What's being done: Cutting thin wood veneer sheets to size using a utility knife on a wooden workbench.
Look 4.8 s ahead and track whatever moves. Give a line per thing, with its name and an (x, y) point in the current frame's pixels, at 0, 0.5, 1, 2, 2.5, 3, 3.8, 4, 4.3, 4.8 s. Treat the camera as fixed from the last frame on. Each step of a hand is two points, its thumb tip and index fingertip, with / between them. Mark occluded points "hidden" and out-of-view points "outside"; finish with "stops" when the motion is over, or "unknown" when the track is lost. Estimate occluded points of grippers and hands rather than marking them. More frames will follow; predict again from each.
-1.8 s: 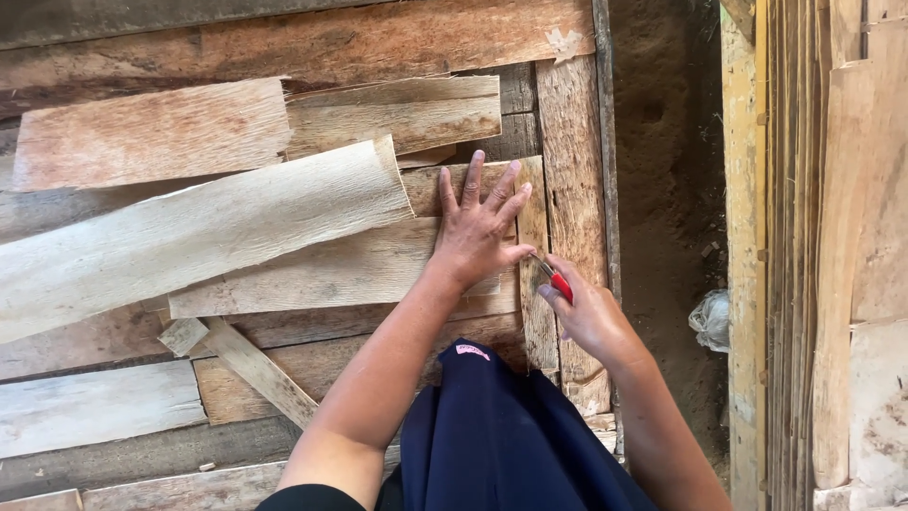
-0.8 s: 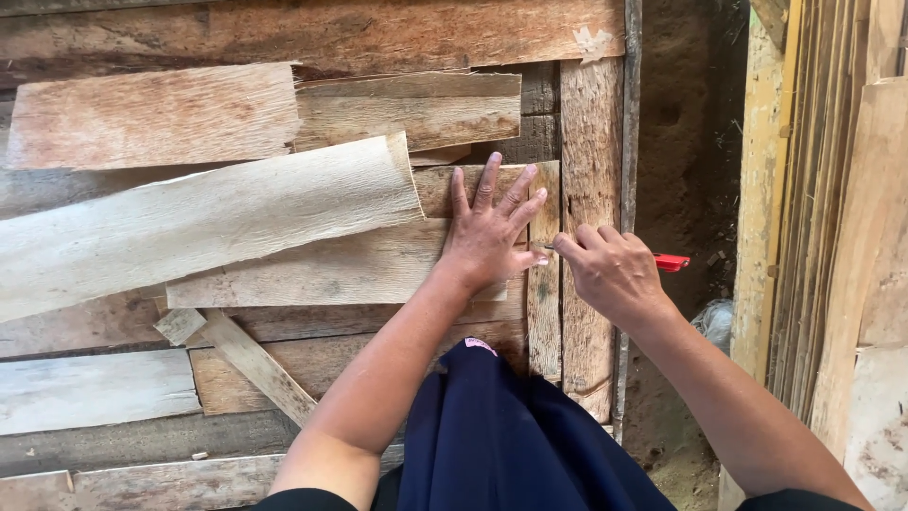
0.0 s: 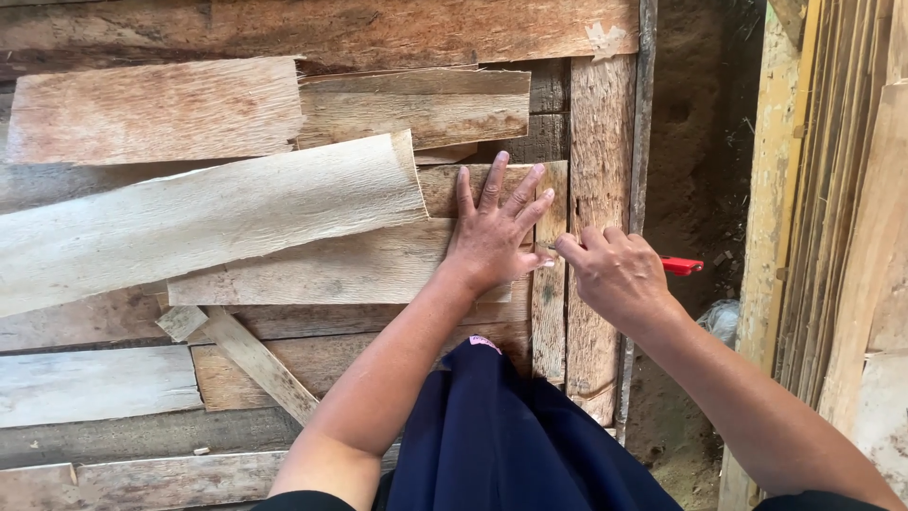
red utility knife: (672, 265) (678, 268) (587, 310) (582, 490) outside (418, 492) (395, 481) (381, 508) (410, 495) (416, 482)
narrow veneer strip: (549, 294) (549, 296) (549, 294) (504, 391) (505, 357) (521, 353) (527, 345) stops
left hand: (547, 260)/(550, 196) (547, 259)/(549, 196) (548, 263)/(549, 197) (440, 390)/(444, 384) (428, 370)/(423, 344) (458, 371)/(443, 331) stops
right hand: (581, 249)/(571, 252) (593, 251)/(584, 254) (555, 319)/(576, 307) (589, 394)/(579, 376) (509, 411)/(512, 402) (469, 392)/(476, 388) (448, 395)/(463, 394) (449, 405)/(457, 400) (462, 416)/(472, 413) (456, 392)/(469, 385)

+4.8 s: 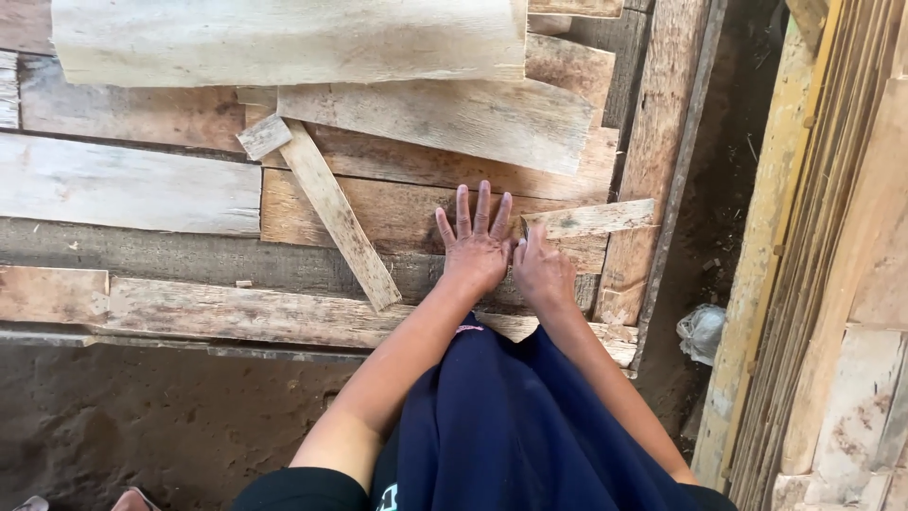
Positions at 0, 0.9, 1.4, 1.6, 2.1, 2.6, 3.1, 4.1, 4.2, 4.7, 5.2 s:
red utility knife: (524, 231) (555, 326) (581, 309) (537, 303) stops
narrow veneer strip: (585, 220) (581, 222) (583, 220) (581, 223) (621, 265) (617, 268) (615, 275) (584, 259) stops
short veneer piece: hidden hidden hidden hidden hidden (500, 252) (535, 198) (617, 96) stops
left hand: (511, 243)/(509, 198) (513, 242)/(508, 198) (512, 243)/(512, 208) (509, 244)/(512, 225) (515, 237)/(510, 233) (517, 256)/(515, 246) (517, 256)/(551, 184) (590, 103)/(602, 77) (601, 111)/(610, 67) (605, 98)/(619, 49) (607, 99)/(621, 48)
right hand: (518, 240)/(526, 244) (524, 252)/(530, 254) (516, 305)/(525, 291) (541, 265)/(555, 257) (537, 238)/(551, 242) (551, 251)/(551, 258) (533, 259)/(534, 231) (639, 113)/(642, 106) (637, 113)/(640, 106) (625, 122)/(629, 117) (620, 121)/(627, 101)

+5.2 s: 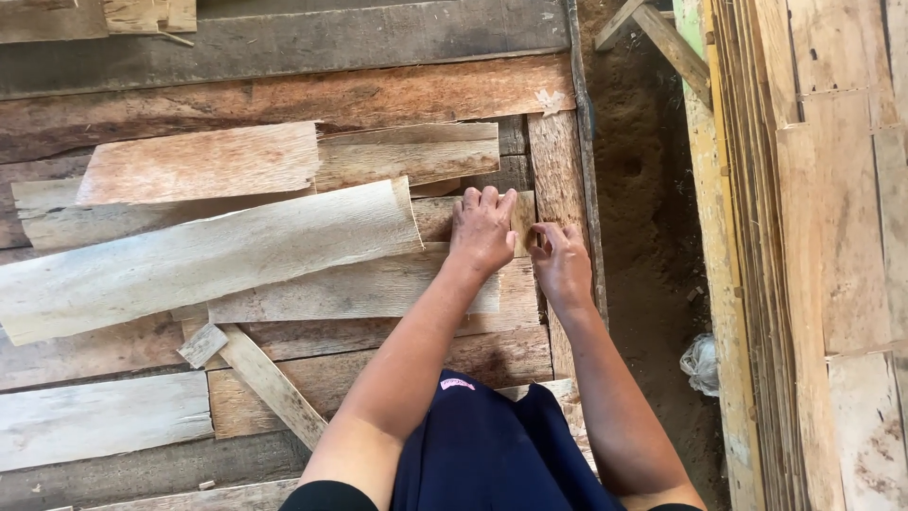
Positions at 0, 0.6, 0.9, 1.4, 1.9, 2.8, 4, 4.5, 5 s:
red utility knife: (499, 440) (499, 440) (499, 440) (487, 438) (542, 423) (492, 397) hidden hidden hidden
narrow veneer strip: (539, 390) (539, 390) (539, 390) (515, 396) (506, 396) (456, 388) (420, 362) stops
left hand: (514, 237)/(512, 195) (514, 239)/(519, 204) (493, 351)/(498, 343) (459, 410)/(455, 400) (462, 414)/(464, 393) (448, 419)/(415, 390) (446, 415)/(410, 384) stops
right hand: (532, 252)/(533, 233) (550, 315)/(555, 299) (529, 407)/(526, 396) (501, 448)/(502, 429) (545, 440)/(548, 409) (483, 415)/(491, 402) (422, 398)/(425, 391) (428, 400)/(427, 392) (423, 395)/(430, 387)

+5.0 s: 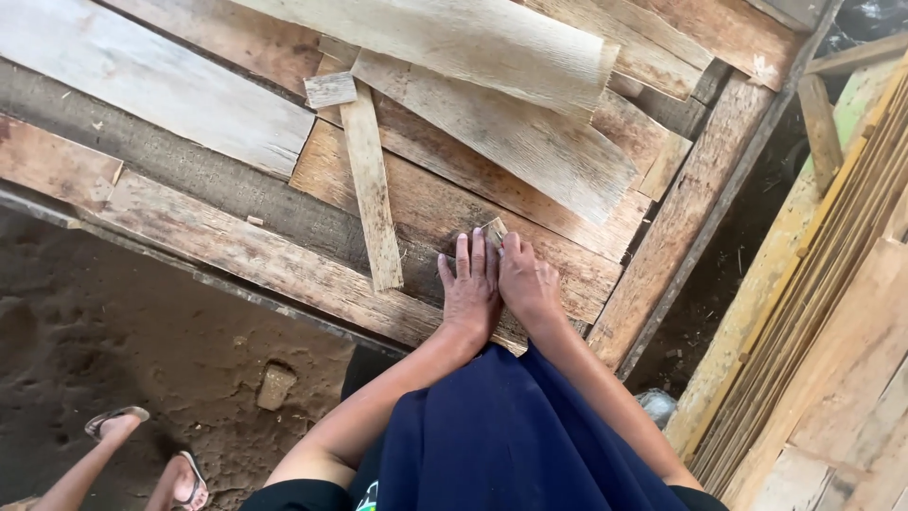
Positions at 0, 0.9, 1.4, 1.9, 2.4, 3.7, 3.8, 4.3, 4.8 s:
red utility knife: hidden hidden hidden hidden hidden (508, 255) (502, 245) (499, 239) hidden
narrow veneer strip: (495, 233) (494, 232) (494, 234) (498, 240) (501, 243) (503, 248) (499, 238) (498, 238) (506, 249)
right hand: (503, 254)/(507, 254) (505, 254)/(507, 255) (504, 253)/(504, 254) (510, 259)/(508, 259) (510, 268)/(514, 267) (512, 266)/(518, 267) (503, 260)/(512, 260) (505, 255)/(510, 255) (512, 277)/(514, 272)

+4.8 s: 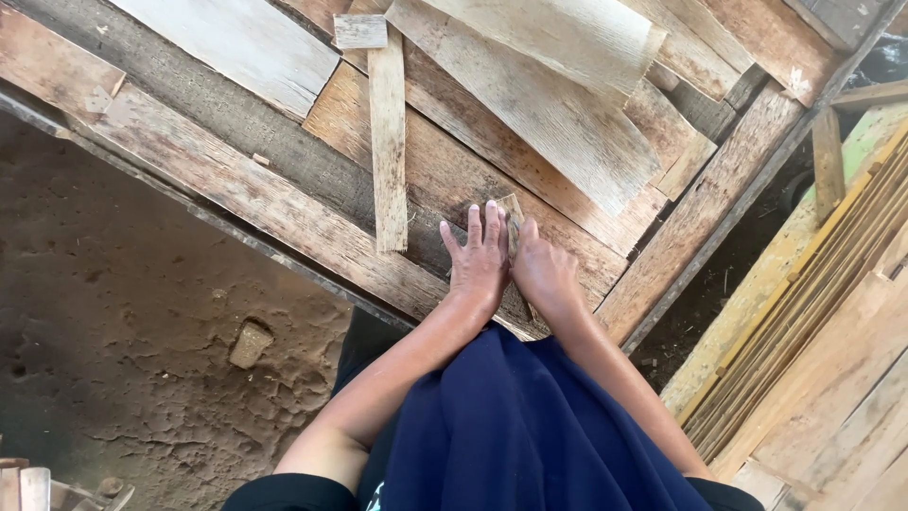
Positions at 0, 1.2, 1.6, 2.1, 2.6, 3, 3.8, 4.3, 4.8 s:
narrow veneer strip: (514, 227) (519, 231) (519, 228) (521, 233) (522, 238) (524, 241) stops
right hand: (520, 253)/(523, 248) (516, 267)/(534, 265) (518, 273)/(535, 267) (517, 273)/(537, 269) (534, 274)/(536, 275) (542, 281)/(540, 281) (549, 293)/(543, 291) (550, 296)/(544, 292) (550, 302)/(545, 300)

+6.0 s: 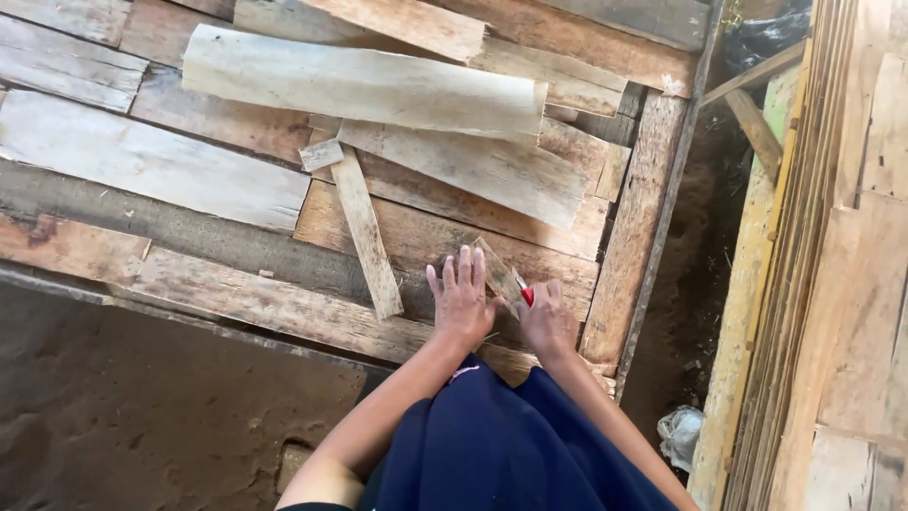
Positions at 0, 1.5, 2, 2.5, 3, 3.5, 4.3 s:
red utility knife: (525, 291) (586, 312) (611, 325) (622, 274) (626, 268) (615, 268) (633, 276)
narrow veneer strip: (499, 277) (605, 274) (598, 289) (607, 249) (608, 247) (609, 245) (608, 258)
thin veneer sliver: hidden (450, 243) (422, 242) stops
left hand: (501, 305)/(476, 254) (454, 244)/(455, 251) (538, 277)/(543, 272) (568, 255)/(600, 223) (570, 236)/(611, 216) (605, 247)/(616, 214) (604, 271)/(615, 212)
right hand: (516, 306)/(530, 298) (586, 283)/(596, 292) (593, 300)/(604, 297) (603, 268)/(607, 264) (606, 263)/(608, 258) (604, 267)/(608, 262) (624, 268)/(632, 274)

